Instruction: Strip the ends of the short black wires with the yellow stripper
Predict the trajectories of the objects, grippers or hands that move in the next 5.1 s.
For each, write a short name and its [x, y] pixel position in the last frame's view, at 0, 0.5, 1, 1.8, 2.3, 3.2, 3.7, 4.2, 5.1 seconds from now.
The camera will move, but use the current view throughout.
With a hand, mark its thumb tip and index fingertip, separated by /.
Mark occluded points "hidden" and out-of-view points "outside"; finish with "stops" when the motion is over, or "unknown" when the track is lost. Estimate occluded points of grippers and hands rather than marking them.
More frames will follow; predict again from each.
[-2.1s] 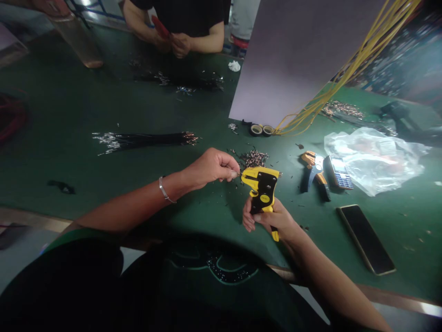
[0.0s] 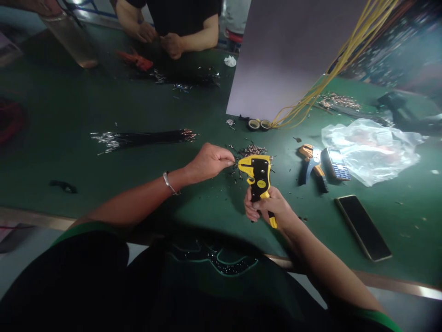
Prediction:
yellow and black wire stripper: [260, 180] [258, 179] [261, 178] [263, 178] [285, 169] [257, 175] [253, 176] [244, 184] [246, 185]
short black wire: [235, 161] [233, 161] [235, 160] [235, 160] [233, 158] [239, 173] [241, 178] hidden hidden
left hand: [231, 162]/[233, 167] [230, 160]/[232, 167] [230, 160]/[232, 165] [231, 160]/[232, 165] [228, 155]/[228, 160] [241, 174]/[240, 178] [241, 180]/[244, 183] [240, 191]/[235, 194] [234, 192]/[233, 196]
right hand: [253, 207]/[251, 199] [254, 208]/[251, 200] [257, 208]/[252, 199] [259, 208]/[253, 198] [274, 195]/[271, 184] [246, 201]/[241, 182] [246, 202]/[243, 191] [250, 201]/[249, 182] [250, 200]/[250, 191]

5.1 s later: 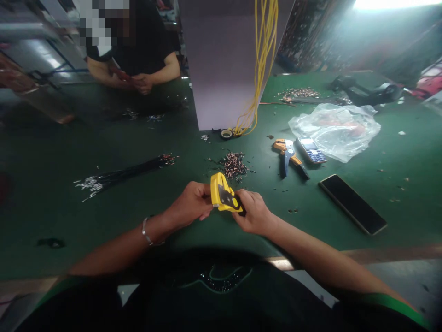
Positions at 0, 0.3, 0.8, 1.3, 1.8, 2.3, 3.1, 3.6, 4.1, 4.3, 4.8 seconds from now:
yellow and black wire stripper: [227, 196] [225, 195] [237, 185] [240, 182] [238, 182] [236, 186] [233, 187] [233, 190] stops
short black wire: hidden hidden [224, 193] [222, 189] [222, 187] [221, 187] [210, 174] stops
left hand: [213, 206]/[213, 210] [216, 205]/[214, 210] [221, 198]/[227, 197] [217, 193]/[222, 191] [219, 191]/[223, 189] [220, 189]/[223, 190] [205, 176]/[209, 177] [205, 177]/[210, 181] stops
right hand: [234, 209]/[231, 201] [234, 208]/[231, 201] [236, 201]/[237, 200] [234, 205]/[231, 194] [233, 209]/[227, 195] [231, 212]/[224, 197] [230, 216]/[222, 200] [232, 219]/[221, 204] [231, 220]/[223, 208] [231, 219]/[224, 209] [231, 219]/[228, 212]

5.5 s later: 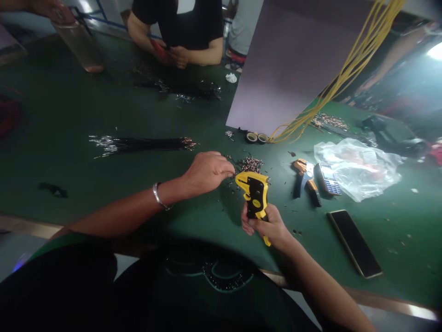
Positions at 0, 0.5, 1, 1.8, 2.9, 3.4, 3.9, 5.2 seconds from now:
yellow and black wire stripper: [256, 198] [254, 199] [256, 193] [257, 191] [256, 190] [257, 188] [257, 189] [265, 192]
right hand: [246, 221]/[247, 216] [244, 222]/[246, 216] [249, 221]/[248, 211] [251, 219]/[249, 210] [254, 220]/[251, 209] [257, 220]/[253, 209] [260, 221]/[255, 211] [263, 223]/[255, 210]

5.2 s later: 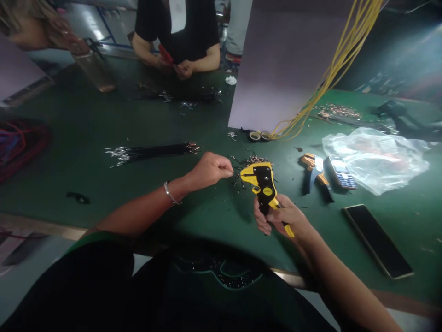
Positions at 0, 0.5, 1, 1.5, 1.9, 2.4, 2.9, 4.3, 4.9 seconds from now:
yellow and black wire stripper: [266, 188] [289, 178] [268, 186] [261, 190] [259, 193] [257, 196] [256, 198] [250, 196] [250, 203]
short black wire: [234, 172] [232, 169] [238, 174] [232, 175] [231, 178] [229, 180] [229, 181] [228, 171] [229, 174]
left hand: [229, 172]/[228, 176] [228, 170]/[228, 174] [231, 175]/[237, 176] [231, 177]/[231, 178] [232, 180]/[227, 182] [229, 183]/[224, 183] [229, 182]/[225, 184] [230, 173]/[224, 172] [229, 174]/[225, 173]
right hand: [265, 219]/[257, 207] [281, 209]/[273, 198] [267, 218]/[256, 202] [263, 221]/[250, 205] [261, 225]/[249, 210] [258, 227]/[250, 217] [253, 226]/[251, 221] [249, 224]/[246, 215] [250, 227]/[247, 220]

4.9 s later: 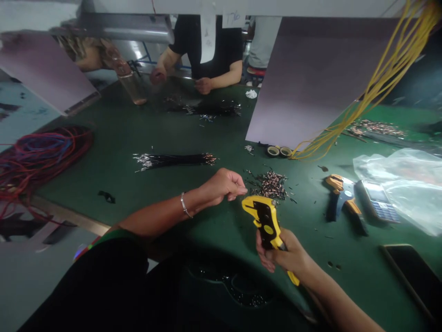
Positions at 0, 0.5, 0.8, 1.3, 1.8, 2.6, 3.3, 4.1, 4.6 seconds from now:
yellow and black wire stripper: [267, 225] [275, 220] [276, 216] [273, 221] [278, 216] [278, 216] [277, 218] [275, 211] [246, 225]
short black wire: [247, 191] [248, 189] [247, 189] [247, 189] [249, 188] [252, 193] [251, 194] [245, 179] [250, 181]
left hand: [247, 191]/[242, 190] [248, 191]/[243, 192] [248, 190]/[242, 191] [248, 189]/[243, 190] [249, 188]/[245, 189] [250, 194]/[255, 194] [249, 195]/[252, 196] [242, 179]/[244, 181] [246, 182]/[249, 185]
right hand: [266, 252]/[263, 243] [267, 250]/[266, 241] [267, 250]/[265, 241] [271, 251]/[266, 240] [274, 251]/[269, 238] [274, 250]/[270, 239] [273, 251]/[268, 240] [266, 236]/[263, 220] [254, 236]/[254, 220]

